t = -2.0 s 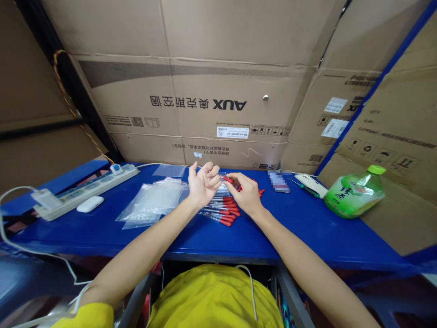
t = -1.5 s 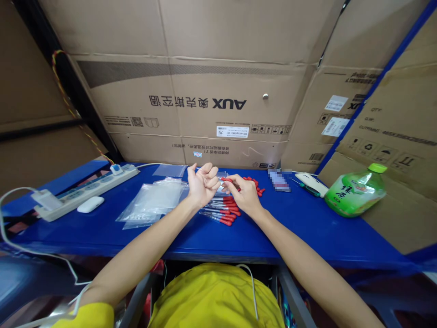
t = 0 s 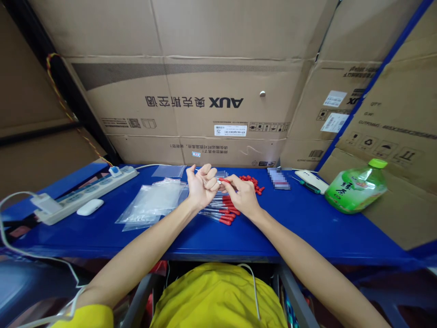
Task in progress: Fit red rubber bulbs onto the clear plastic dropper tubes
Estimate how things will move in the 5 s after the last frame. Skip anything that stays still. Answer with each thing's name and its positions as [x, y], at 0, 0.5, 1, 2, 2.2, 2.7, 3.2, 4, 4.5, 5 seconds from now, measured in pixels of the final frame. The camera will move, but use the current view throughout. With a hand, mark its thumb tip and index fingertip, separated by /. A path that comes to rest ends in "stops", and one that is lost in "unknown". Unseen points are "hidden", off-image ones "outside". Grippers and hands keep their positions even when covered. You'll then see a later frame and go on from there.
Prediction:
left hand: [197, 163]/[200, 176] [197, 163]/[201, 176] [197, 163]/[201, 177] [192, 159]/[203, 171] [191, 158]/[201, 175] [205, 158]/[202, 176] [206, 161]/[202, 177] [212, 162]/[205, 178] [204, 158]/[201, 177] [210, 163]/[203, 178]

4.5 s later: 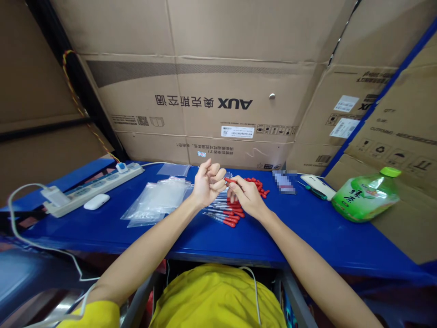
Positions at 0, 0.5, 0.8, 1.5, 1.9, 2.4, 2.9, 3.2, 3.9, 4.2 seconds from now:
red rubber bulb: [230, 180] [233, 184] [232, 184] [233, 186] [233, 181] [234, 193] [233, 197] hidden hidden hidden
clear plastic dropper tube: [215, 176] [218, 179] [217, 178] [218, 181] [220, 179] [221, 192] hidden hidden hidden hidden
left hand: [211, 158]/[208, 177] [217, 164]/[209, 179] [218, 164]/[210, 179] [221, 166]/[213, 182] [219, 163]/[217, 178] [224, 186]/[223, 187] [224, 196]/[227, 196] [225, 195]/[227, 196] [228, 190]/[227, 189] [226, 183]/[229, 182]
right hand: [230, 184]/[226, 189] [232, 187]/[230, 193] [231, 188]/[229, 193] [231, 189]/[231, 195] [232, 185]/[233, 189] [233, 197]/[232, 196] [239, 197]/[236, 197] [239, 197]/[236, 196] [243, 192]/[240, 191] [251, 195]/[252, 196]

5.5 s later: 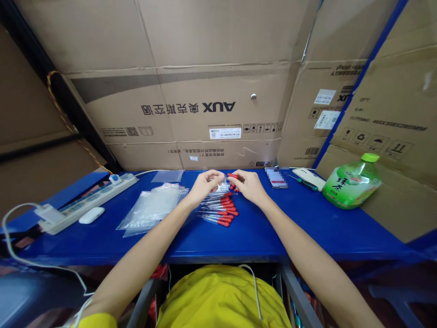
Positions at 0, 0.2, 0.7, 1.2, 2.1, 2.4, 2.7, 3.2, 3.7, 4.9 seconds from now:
clear plastic dropper tube: [218, 177] [218, 173] [212, 177] [209, 178] [210, 180] [210, 180] [210, 180] [208, 178] [208, 180] [206, 177]
red rubber bulb: [233, 176] [232, 174] [224, 179] [220, 183] [221, 183] [221, 184] [222, 185] [221, 182] [221, 185] [220, 182]
left hand: [225, 175]/[225, 177] [208, 161]/[221, 171] [196, 165]/[200, 177] [195, 165]/[197, 177] [197, 165]/[199, 178] [198, 165]/[200, 179] [198, 165]/[204, 180] [195, 164]/[199, 178] [197, 166]/[200, 180] [192, 164]/[198, 177]
right hand: [228, 178]/[230, 182] [228, 176]/[229, 181] [223, 181]/[220, 186] [219, 187]/[218, 190] [220, 186]/[221, 192] [220, 187]/[222, 191] [222, 187]/[225, 190] [222, 185]/[223, 190] [220, 188]/[225, 195] [220, 185]/[222, 189]

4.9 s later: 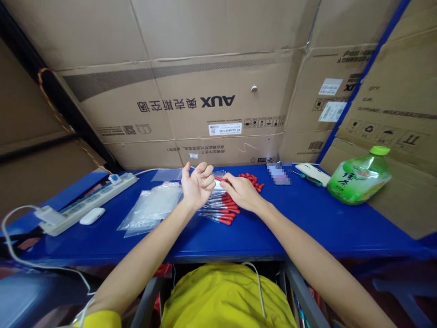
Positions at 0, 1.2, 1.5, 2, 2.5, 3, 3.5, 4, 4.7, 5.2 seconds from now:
clear plastic dropper tube: [206, 175] [207, 178] [207, 177] [207, 177] [213, 193] hidden hidden hidden hidden hidden
red rubber bulb: [221, 179] [219, 182] [218, 181] [221, 181] [226, 191] hidden hidden hidden hidden hidden
left hand: [191, 162]/[197, 175] [196, 164]/[199, 178] [194, 162]/[198, 176] [198, 162]/[201, 175] [210, 177]/[212, 179] [216, 195]/[218, 194] [214, 193]/[215, 194] [215, 185]/[213, 184] [219, 184]/[221, 184] [224, 183]/[223, 185]
right hand: [220, 184]/[223, 187] [220, 185]/[225, 193] [220, 184]/[223, 191] [222, 184]/[224, 191] [226, 194]/[226, 194] [234, 190]/[228, 190] [235, 193]/[232, 192] [234, 190]/[230, 189] [237, 183]/[236, 184] [245, 196]/[250, 193]

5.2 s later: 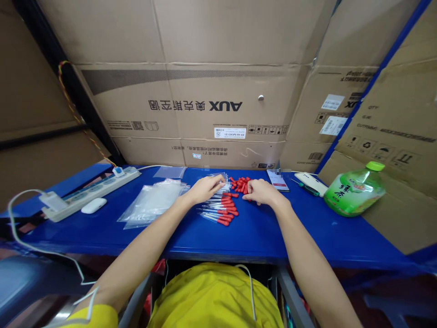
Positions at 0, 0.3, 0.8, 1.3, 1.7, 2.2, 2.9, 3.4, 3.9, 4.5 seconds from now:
clear plastic dropper tube: [220, 183] [220, 180] [223, 180] [218, 177] [211, 177] stops
red rubber bulb: [247, 190] [248, 189] [234, 181] [231, 176] [225, 180] [223, 182] [223, 183] [223, 184] [227, 181] [222, 182]
left hand: [225, 184]/[224, 186] [225, 185]/[226, 183] [230, 179]/[230, 180] [204, 159]/[212, 177] [197, 162]/[201, 175] stops
right hand: [245, 198]/[249, 196] [250, 197]/[247, 193] [231, 184]/[234, 186] [226, 179]/[227, 181] [223, 184]/[220, 185] [220, 185]/[220, 188] [222, 185]/[221, 188] [222, 186]/[220, 188] [223, 182]/[223, 183] [222, 186]/[223, 192]

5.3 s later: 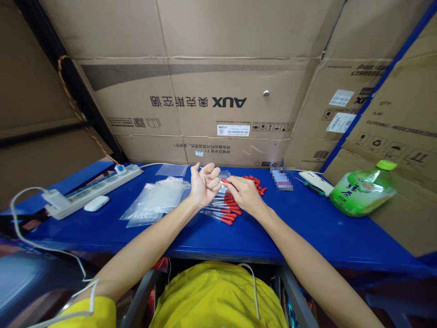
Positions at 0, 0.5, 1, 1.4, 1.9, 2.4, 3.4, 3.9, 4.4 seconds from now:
clear plastic dropper tube: [213, 176] [213, 177] [214, 177] [219, 175] [218, 191] hidden hidden hidden hidden
red rubber bulb: [225, 180] [225, 181] [227, 182] [235, 176] [231, 189] hidden hidden hidden hidden
left hand: [202, 162]/[204, 175] [203, 163]/[206, 175] [204, 163]/[208, 176] [209, 164]/[213, 174] [217, 178]/[218, 180] [219, 189]/[220, 190] stops
right hand: [225, 184]/[226, 191] [225, 185]/[226, 190] [226, 185]/[228, 190] [232, 178]/[230, 180] [232, 191]/[230, 191] [240, 192]/[236, 192] [243, 192]/[242, 193] [244, 193]/[242, 194] [246, 182]/[244, 181]

